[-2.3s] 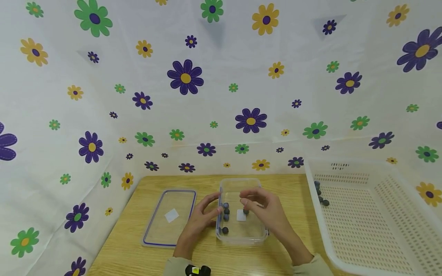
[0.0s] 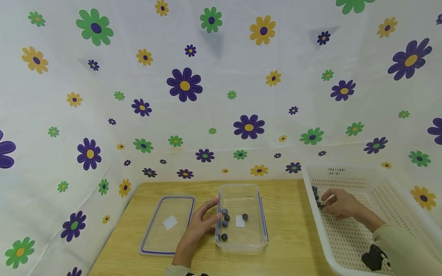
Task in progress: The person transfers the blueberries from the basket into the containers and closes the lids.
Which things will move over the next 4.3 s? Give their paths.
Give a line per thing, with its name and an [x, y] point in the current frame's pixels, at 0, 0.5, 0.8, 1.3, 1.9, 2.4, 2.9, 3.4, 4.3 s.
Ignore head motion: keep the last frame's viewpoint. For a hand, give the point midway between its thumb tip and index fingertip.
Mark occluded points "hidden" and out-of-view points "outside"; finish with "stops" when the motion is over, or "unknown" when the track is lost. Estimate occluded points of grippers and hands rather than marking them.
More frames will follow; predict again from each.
blueberry: [323, 206] [325, 204] [332, 191] [326, 173] [299, 175] [278, 179] [254, 192] [240, 206] [226, 231]
right hand: [320, 203] [323, 201] [328, 190] [323, 173] [298, 175] [278, 180] [254, 192] [242, 204] [239, 207]

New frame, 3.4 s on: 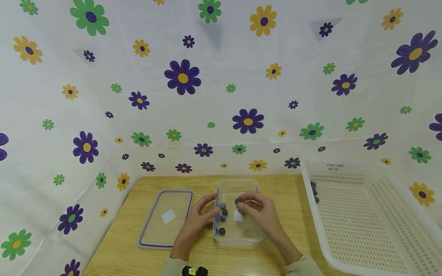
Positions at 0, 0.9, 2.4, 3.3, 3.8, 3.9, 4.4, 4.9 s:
blueberry: [238, 202] [223, 226] stops
blueberry: [317, 199] [317, 199] [317, 199] [317, 198] [317, 194] [317, 192] [322, 180] [315, 173]
right hand: [240, 199] [237, 203] [312, 177] [315, 198] [316, 194] [317, 191] [318, 180] [313, 172]

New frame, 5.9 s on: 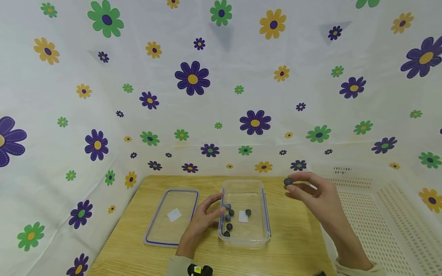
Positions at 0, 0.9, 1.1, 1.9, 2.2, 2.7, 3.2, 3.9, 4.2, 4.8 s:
blueberry: [288, 182] [254, 198] [250, 202] [237, 214] [230, 222] stops
right hand: [287, 182] [256, 197] [251, 201] [244, 208] [244, 208] [251, 201] [279, 177] [314, 161] [317, 168] [319, 189]

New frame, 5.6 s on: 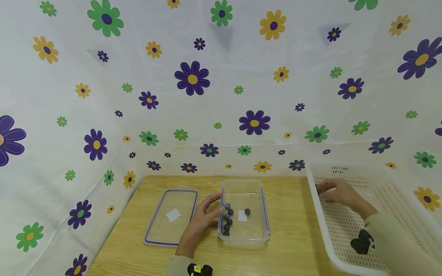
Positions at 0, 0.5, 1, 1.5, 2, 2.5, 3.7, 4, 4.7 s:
blueberry: [320, 194] [325, 186] [321, 177] [304, 175] [273, 183] [256, 193] hidden hidden hidden
right hand: [316, 192] [321, 185] [317, 176] [299, 175] [271, 183] [255, 193] [246, 202] [259, 191] [315, 166]

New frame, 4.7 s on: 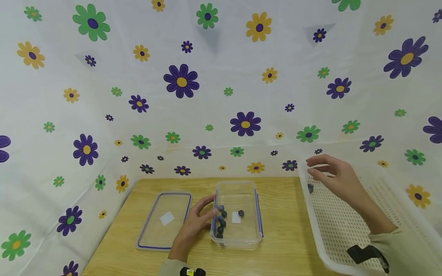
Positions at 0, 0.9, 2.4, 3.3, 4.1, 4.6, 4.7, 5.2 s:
blueberry: [311, 190] [311, 190] [317, 171] [301, 173] [257, 188] [239, 203] [238, 204] [232, 213]
right hand: [305, 166] [309, 185] [314, 171] [299, 174] [257, 189] [240, 202] stops

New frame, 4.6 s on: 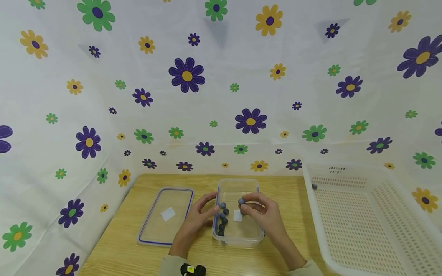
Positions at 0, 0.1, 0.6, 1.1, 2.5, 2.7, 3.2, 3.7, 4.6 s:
blueberry: [242, 202] [240, 203] [234, 211] [238, 209] stops
blueberry: [314, 186] [314, 186] [314, 186] [314, 186] [314, 186] [314, 186] [314, 186] [314, 187] [325, 176]
right hand: [243, 201] [242, 202] [241, 203] [241, 200] [308, 162] [311, 166] [312, 179] [310, 187] [321, 174]

